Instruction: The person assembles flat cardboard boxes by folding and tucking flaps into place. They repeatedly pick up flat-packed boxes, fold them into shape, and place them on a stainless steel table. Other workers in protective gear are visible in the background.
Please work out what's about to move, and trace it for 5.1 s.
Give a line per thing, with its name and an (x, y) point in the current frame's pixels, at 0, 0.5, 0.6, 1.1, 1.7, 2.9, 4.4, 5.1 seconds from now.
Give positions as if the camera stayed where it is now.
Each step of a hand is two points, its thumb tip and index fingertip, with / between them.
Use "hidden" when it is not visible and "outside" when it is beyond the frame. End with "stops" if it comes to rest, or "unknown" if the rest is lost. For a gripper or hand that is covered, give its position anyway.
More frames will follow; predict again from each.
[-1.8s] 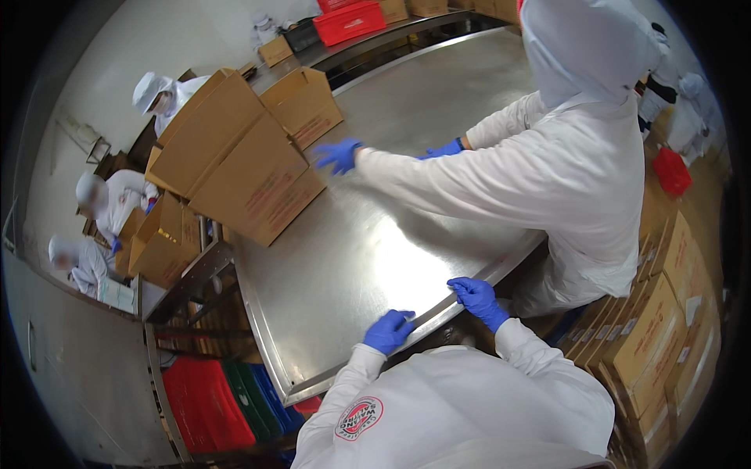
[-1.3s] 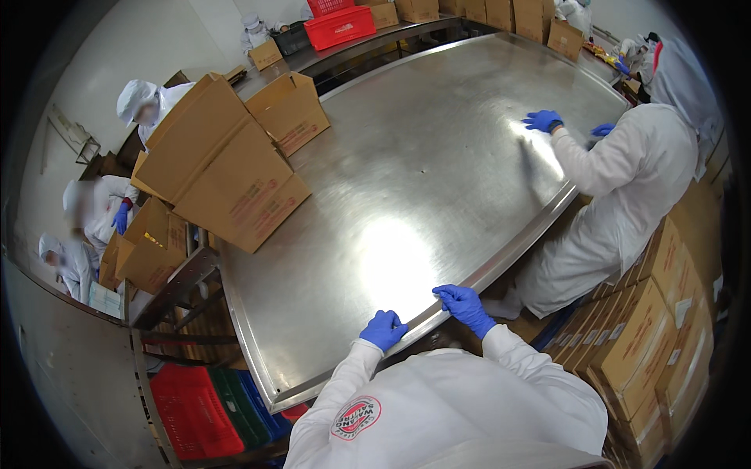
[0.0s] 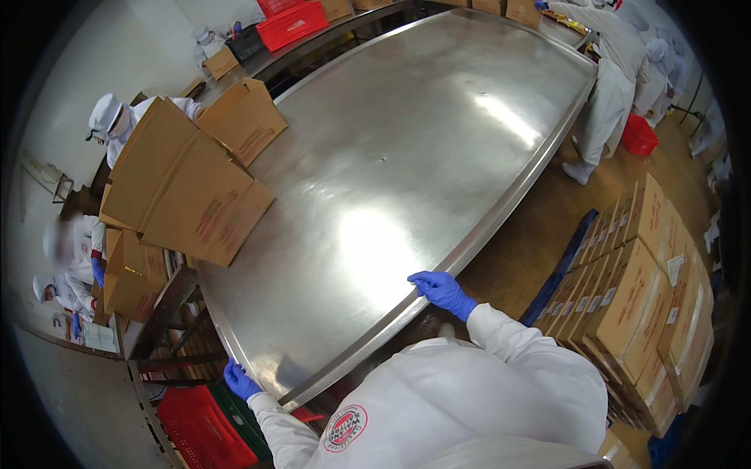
left hand: (237, 364)/(234, 358) (258, 374)/(250, 373) (260, 374)/(251, 372) (265, 371)/(253, 367) (268, 369)/(256, 366) (269, 370)/(256, 367) (274, 365)/(259, 359) (275, 368)/(260, 362)
right hand: (416, 283)/(408, 279) (392, 281)/(388, 269) (368, 292)/(362, 271) (368, 316)/(355, 285) (367, 313)/(356, 285) (371, 312)/(357, 282) (386, 297)/(365, 272) (384, 300)/(366, 277)

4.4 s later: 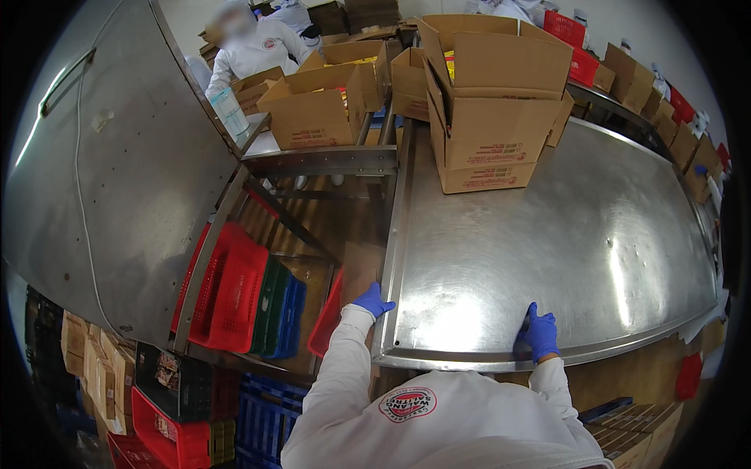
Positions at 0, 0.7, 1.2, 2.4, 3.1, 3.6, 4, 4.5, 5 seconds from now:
left hand: (395, 305)/(376, 286) (393, 308)/(374, 290) (394, 304)/(377, 289) (388, 302)/(380, 267) (391, 305)/(384, 269) (389, 305)/(374, 270) (383, 302)/(369, 266) (380, 303)/(364, 265) (382, 304)/(368, 286)
right hand: (530, 332)/(535, 301) (530, 333)/(534, 306) (530, 329)/(535, 304) (518, 335)/(540, 297) (510, 337)/(519, 302) (506, 335)/(515, 306) (501, 333)/(511, 305) stops

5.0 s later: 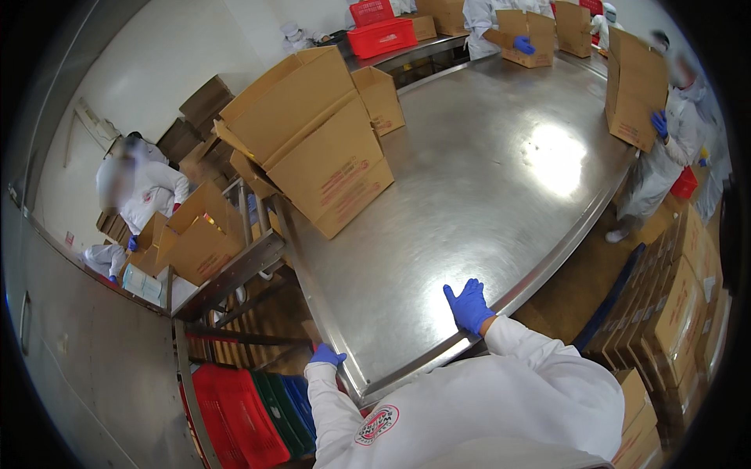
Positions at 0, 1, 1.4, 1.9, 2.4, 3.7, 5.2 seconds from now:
right hand: (457, 308)/(448, 284) (467, 305)/(455, 281) (463, 309)/(453, 282) (458, 307)/(449, 284) (457, 309)/(448, 284) (487, 290)/(488, 270) (484, 289)/(485, 270)

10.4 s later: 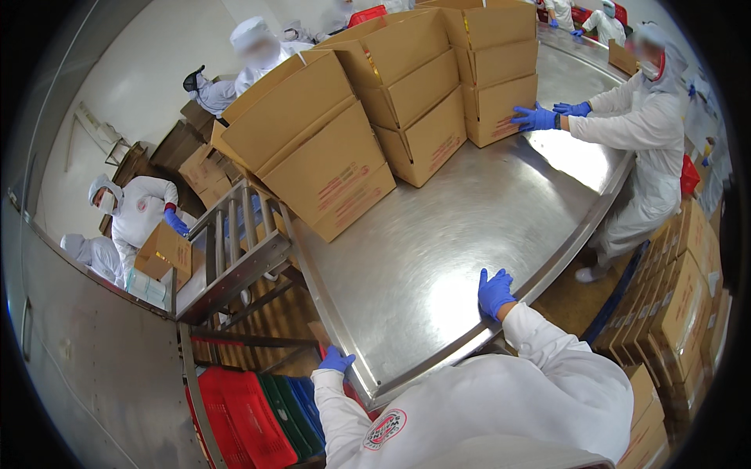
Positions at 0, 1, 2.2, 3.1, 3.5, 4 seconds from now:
stack of flattened cardboard boxes: (318, 334) (318, 334) (318, 334) (365, 369) stops
left hand: (354, 356)/(339, 350) (352, 355)/(336, 350) (356, 355)/(339, 350) (401, 416)/(401, 420) (399, 399)/(400, 402) (397, 410)/(395, 413)
right hand: (486, 291)/(485, 270) (484, 293)/(485, 269) (623, 31)/(638, 7) (482, 321)/(467, 272) (488, 317)/(470, 266) (464, 304)/(444, 268)

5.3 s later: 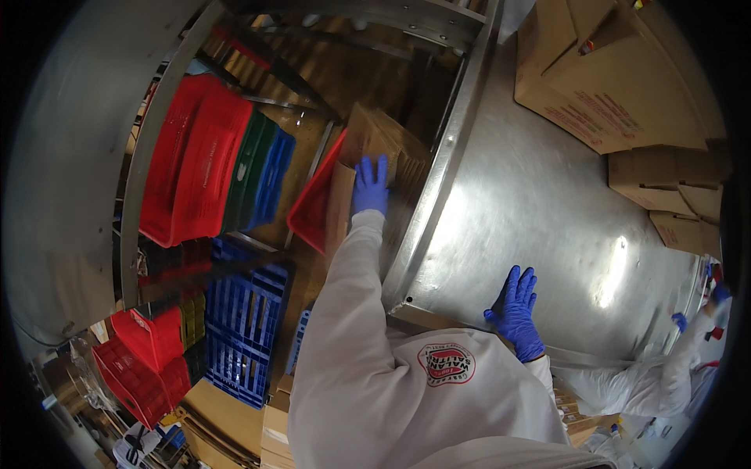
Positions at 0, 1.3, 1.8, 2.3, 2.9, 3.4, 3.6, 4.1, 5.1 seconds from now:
stack of flattened cardboard boxes: (375, 182) (370, 165) (343, 165) (342, 148) (359, 140) (358, 165) (353, 169) (349, 171) (273, 219)
left hand: (384, 186)/(382, 155) (358, 165)/(351, 145) (323, 178)/(286, 162) (323, 190)/(295, 169) (354, 164)/(336, 142) (365, 199)/(349, 171) (356, 200)/(340, 174) (349, 189)/(327, 170) (234, 231)/(206, 216)
right hand: (488, 317)/(518, 268) (473, 315)/(506, 271) (468, 299)/(499, 257) (468, 292)/(497, 255) (479, 302)/(504, 266) (486, 314)/(511, 271) (488, 315)/(513, 273) (489, 318)/(514, 274) (478, 296)/(508, 251)

